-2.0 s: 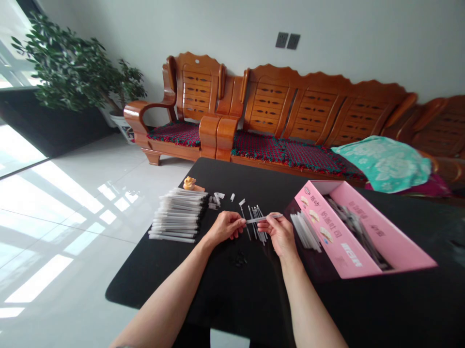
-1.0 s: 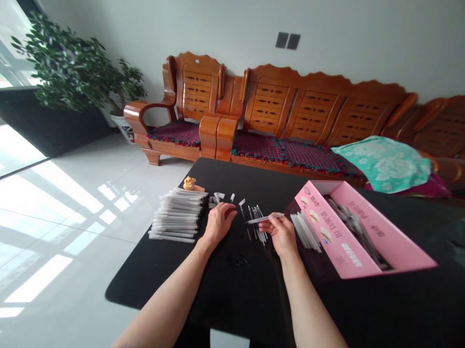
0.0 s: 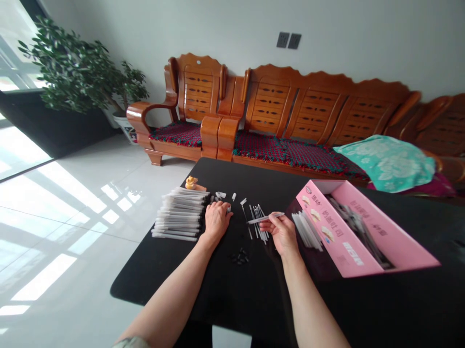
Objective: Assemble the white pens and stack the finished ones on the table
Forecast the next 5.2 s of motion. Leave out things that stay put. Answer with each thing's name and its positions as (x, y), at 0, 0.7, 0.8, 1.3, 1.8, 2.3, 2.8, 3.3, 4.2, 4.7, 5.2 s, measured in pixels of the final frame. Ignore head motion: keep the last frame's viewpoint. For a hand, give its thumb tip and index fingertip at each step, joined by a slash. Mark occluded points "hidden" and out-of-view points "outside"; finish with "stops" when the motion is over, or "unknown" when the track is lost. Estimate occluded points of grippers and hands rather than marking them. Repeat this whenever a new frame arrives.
white pen: (265, 218) (265, 219) (264, 219) (265, 225) (264, 229) (252, 227) (251, 225) (251, 226) (168, 198) hidden hidden
translucent pen cap: (228, 210) (242, 211) (241, 211) (242, 213) (238, 210) (241, 214) (243, 217) hidden hidden hidden hidden
left hand: (232, 213)/(230, 208) (243, 212)/(244, 210) (244, 213)/(245, 212) (245, 215)/(246, 213) (239, 210)/(240, 207) (242, 213)/(241, 211) (245, 211)/(242, 218) (250, 215)/(248, 223) (162, 187)/(161, 187) (167, 188)/(166, 185) (221, 201)/(225, 200)
right hand: (271, 216)/(272, 215) (270, 216)/(271, 216) (270, 217)/(270, 216) (268, 217)/(265, 216) (263, 221)/(253, 217) (254, 228)/(246, 227) (253, 228)/(250, 235) (257, 227)/(252, 235) (268, 219)/(258, 219) (267, 220)/(258, 220) (295, 218)/(294, 217)

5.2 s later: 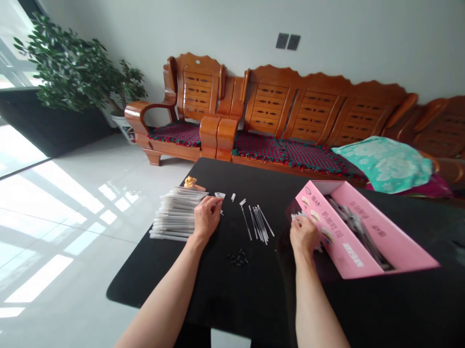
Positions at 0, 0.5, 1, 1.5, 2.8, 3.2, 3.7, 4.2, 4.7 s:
white pen: hidden (291, 222) (273, 220) (266, 219) (268, 218) (279, 214) (267, 219) (284, 213) (286, 215)
thin pen refill: (246, 223) (246, 223) (246, 225) (232, 231) (238, 224) (233, 237) (250, 229) hidden hidden
left hand: (220, 202)/(224, 201) (228, 208)/(232, 209) (243, 225)/(251, 218) (235, 221)/(233, 217) (235, 207)/(233, 211) (249, 224)/(250, 228) (251, 229)/(250, 227) (237, 204)/(241, 209) (248, 249)/(249, 246)
right hand: (295, 218)/(293, 218) (293, 227)/(295, 229) (274, 214)/(273, 220) (267, 218)/(266, 216) (269, 219)/(269, 216) (275, 217)/(275, 213) (268, 220)/(268, 216) (289, 216)/(291, 213) (286, 215)/(287, 213)

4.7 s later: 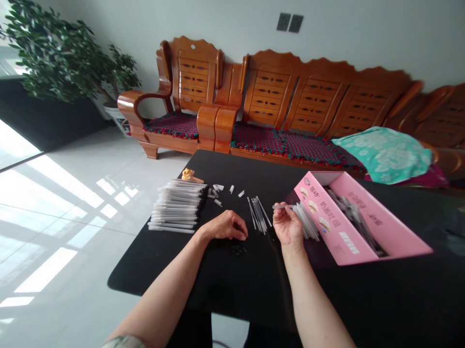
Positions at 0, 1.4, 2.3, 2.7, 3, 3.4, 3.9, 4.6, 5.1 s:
white pen: (285, 206) (269, 209) (266, 210) stops
left hand: (246, 239)/(247, 237) (243, 210)/(243, 210) (245, 214)/(243, 211) (245, 214)/(243, 211) (247, 214)/(244, 211) (245, 207)/(245, 218) (248, 215)/(243, 216) (247, 211)/(245, 210) (246, 209)/(247, 207)
right hand: (285, 206)/(285, 204) (269, 211)/(267, 207) (266, 211)/(264, 207) stops

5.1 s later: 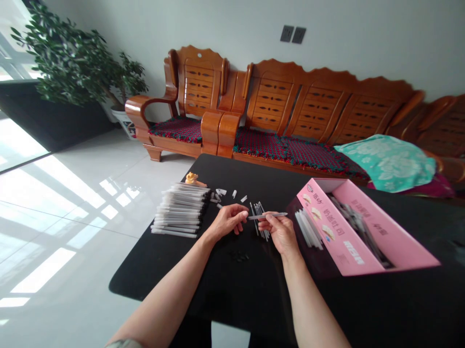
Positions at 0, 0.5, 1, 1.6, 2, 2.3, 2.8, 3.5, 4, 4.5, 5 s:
translucent pen cap: hidden hidden hidden hidden hidden hidden (227, 211) (247, 219) (250, 220) (250, 221) hidden
left hand: (249, 214)/(249, 213) (249, 213)/(248, 221) (239, 206)/(237, 204) (253, 224)/(248, 229) (234, 208)/(234, 204) (221, 209)/(227, 206) (227, 211)/(229, 210) (249, 221)/(249, 219) (249, 224)/(251, 222) (251, 224)/(251, 227) (254, 223)/(250, 229)
right hand: (268, 216)/(265, 214) (267, 216)/(264, 214) (272, 214)/(269, 215) (268, 216)/(265, 215) (272, 214)/(269, 210) (272, 215)/(272, 199) (272, 216)/(271, 209) (271, 215)/(268, 214) (267, 216)/(264, 216) stops

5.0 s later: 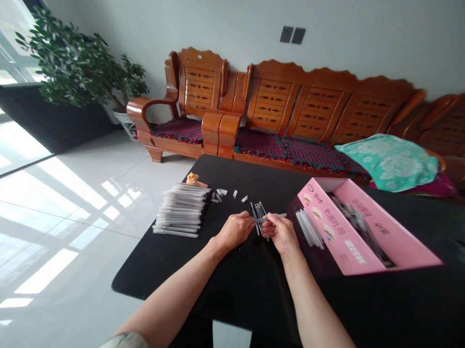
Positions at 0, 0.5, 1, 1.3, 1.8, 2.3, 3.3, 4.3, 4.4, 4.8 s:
white pen: (267, 218) (235, 199) (173, 199) hidden hidden hidden hidden hidden hidden hidden
white pen: hidden hidden hidden hidden hidden (295, 220) (277, 218) (273, 219) (273, 219) (277, 219)
left hand: (255, 223)/(251, 229) (224, 195)/(225, 197) (165, 192)/(168, 194) (164, 192)/(163, 194) (189, 189)/(190, 187) (217, 198)/(220, 196) (259, 235)/(268, 225) (240, 220)/(241, 212) (240, 219)/(238, 212) (234, 217)/(229, 217)
right hand: (268, 214)/(265, 217) (273, 212)/(266, 211) (271, 213)/(266, 212) (272, 213)/(266, 212) (279, 213)/(278, 213) (297, 225)/(298, 226) (277, 214)/(275, 209) (274, 215)/(271, 210) (273, 216)/(271, 210) (277, 214)/(274, 210)

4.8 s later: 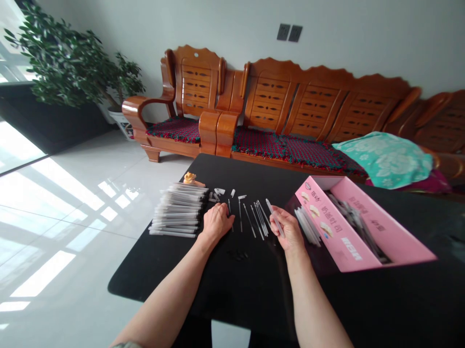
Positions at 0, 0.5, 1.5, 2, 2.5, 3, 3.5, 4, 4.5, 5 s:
white pen: (275, 217) (278, 218) (281, 211) (266, 216) (273, 214) (260, 214) (266, 211) (266, 211) (266, 210) (261, 213)
thin pen refill: (230, 214) (233, 210) (243, 218) (250, 221) hidden hidden hidden hidden hidden hidden
small black pen tip: hidden hidden hidden hidden hidden hidden hidden (220, 225) (235, 217) (243, 211)
left hand: (232, 216)/(227, 216) (233, 210)/(231, 213) (248, 222)/(246, 223) (253, 219)/(250, 220) (250, 214)/(249, 208) (249, 215)/(248, 214) (225, 208)/(222, 211) (225, 211)/(223, 214) (236, 218)/(236, 218) (244, 212)/(243, 211)
right hand: (275, 212)/(272, 208) (278, 209)/(272, 216) (286, 208)/(282, 208) (268, 214)/(264, 214) (275, 212)/(272, 212) (269, 215)/(266, 212) (276, 211)/(274, 210) (277, 212)/(275, 210) (276, 212)/(274, 210) (271, 213)/(269, 211)

